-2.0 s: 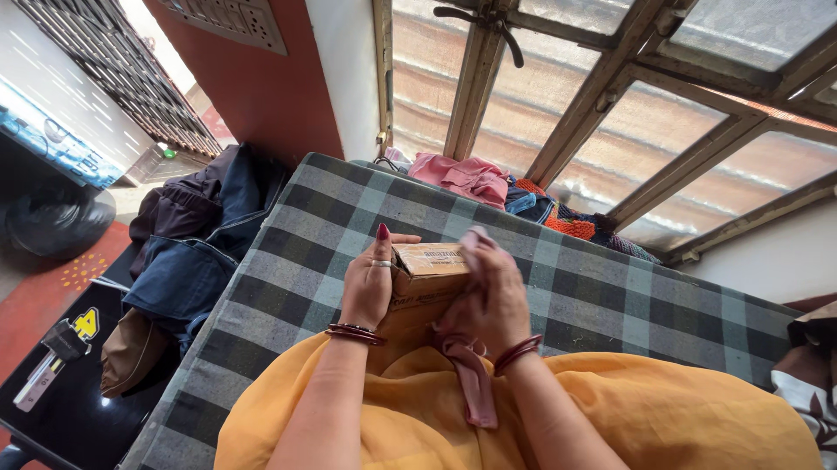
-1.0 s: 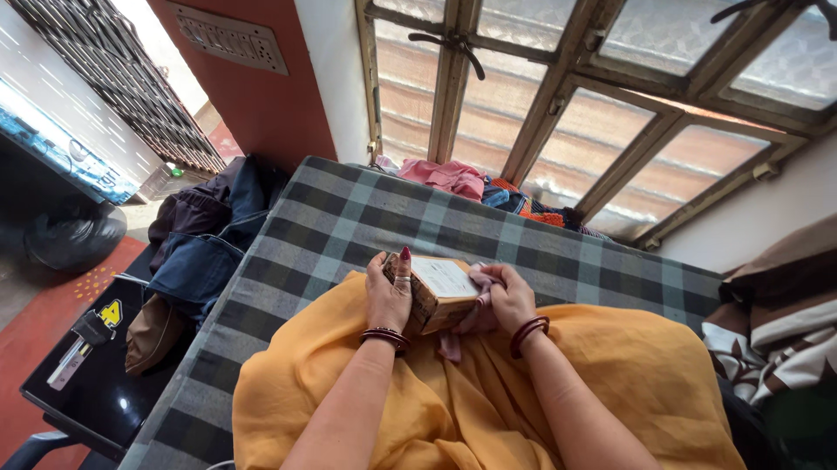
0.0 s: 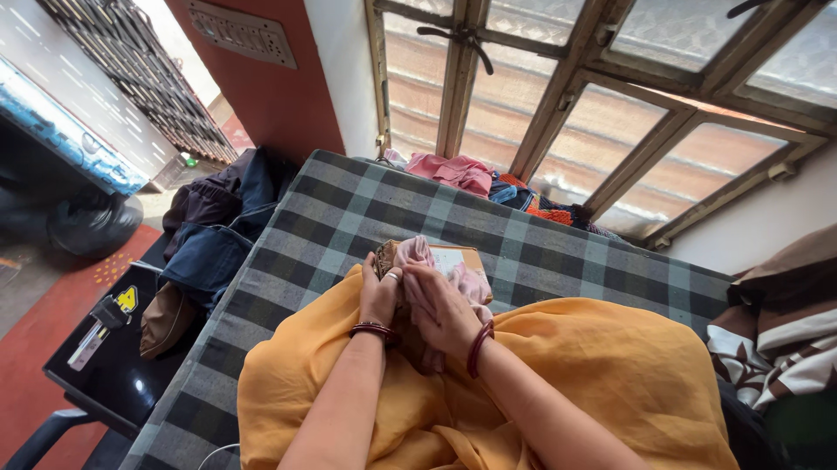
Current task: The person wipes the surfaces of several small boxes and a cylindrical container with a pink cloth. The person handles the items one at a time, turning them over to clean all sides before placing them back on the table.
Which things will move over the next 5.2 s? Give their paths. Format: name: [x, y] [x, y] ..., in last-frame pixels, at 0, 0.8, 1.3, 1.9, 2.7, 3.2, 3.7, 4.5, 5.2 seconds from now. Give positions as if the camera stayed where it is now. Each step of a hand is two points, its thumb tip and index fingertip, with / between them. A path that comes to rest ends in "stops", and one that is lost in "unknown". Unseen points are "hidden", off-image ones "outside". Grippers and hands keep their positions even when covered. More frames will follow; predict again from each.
small brown cardboard box with white label: [435, 274] [426, 281] [423, 279] [436, 283] [446, 285] [446, 288] [448, 297] [419, 286] [420, 290]
pink cloth: [434, 290] [468, 295] [454, 288] [468, 294] [479, 304] [470, 303] [469, 305] [429, 291] [435, 301]
left hand: [400, 269]/[373, 251] [389, 260]/[368, 260] [413, 273]/[397, 269] [435, 312]/[423, 260] [430, 289]/[420, 254] [419, 268]/[426, 262] [443, 296]/[384, 247] [440, 320]/[392, 224] [451, 318]/[391, 227]
right hand: [422, 309]/[414, 273] [471, 286]/[473, 260] [452, 301]/[445, 267] [485, 282]/[484, 255] [506, 267]/[507, 246] [486, 264]/[485, 242] [490, 272]/[486, 246] [429, 265]/[423, 231] [417, 266]/[412, 230]

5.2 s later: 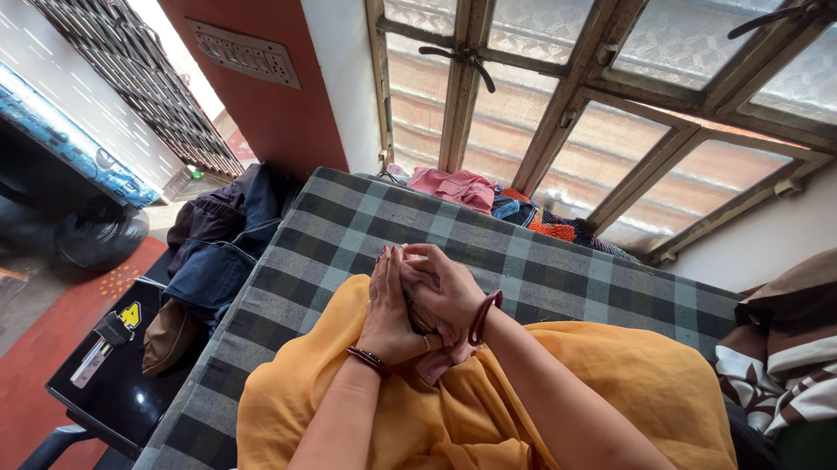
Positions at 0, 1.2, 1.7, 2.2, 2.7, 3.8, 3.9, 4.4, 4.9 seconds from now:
small brown cardboard box with white label: [420, 309] [435, 298] [430, 301] [425, 298] [442, 296] [425, 266] [416, 267] [411, 284] [412, 285]
pink cloth: [434, 320] [465, 337] [455, 330] [445, 321] [468, 332] [431, 289] [443, 288] [427, 290] [434, 292]
left hand: [451, 338]/[390, 246] [443, 338]/[404, 247] [444, 338]/[406, 249] [444, 328]/[409, 246] [447, 331]/[423, 259] [431, 291]/[391, 262] [430, 280]/[390, 268] [375, 268]/[337, 270] [375, 265]/[364, 241]
right hand: [416, 285]/[411, 248] [471, 304]/[473, 285] [442, 277]/[448, 251] [442, 297]/[444, 267] [479, 289]/[485, 272] [437, 272]/[434, 242] [454, 265]/[455, 236] [403, 313]/[389, 279] [420, 309]/[409, 277]

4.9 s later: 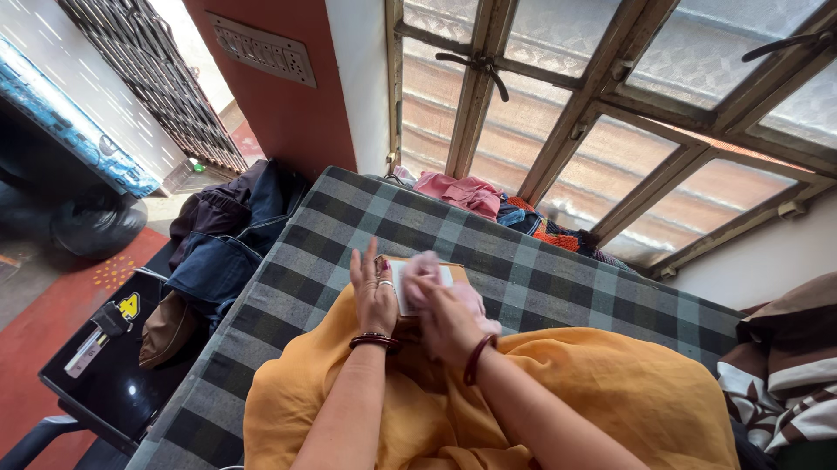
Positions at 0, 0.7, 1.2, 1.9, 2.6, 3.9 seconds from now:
small brown cardboard box with white label: [418, 287] [427, 281] [408, 274] [437, 268] [404, 287] [436, 276]
pink cloth: [442, 295] [457, 294] [452, 268] [459, 286] [434, 286] [466, 280]
left hand: [384, 265]/[373, 241] [433, 307]/[402, 253] [383, 266]/[352, 269] [440, 292]/[399, 256] [368, 262]/[350, 274] [419, 267]/[411, 232]
right hand: [427, 311]/[418, 279] [457, 316]/[449, 283] [446, 279]/[448, 241] [465, 281]/[470, 247] [433, 316]/[424, 278] [466, 297]/[464, 267]

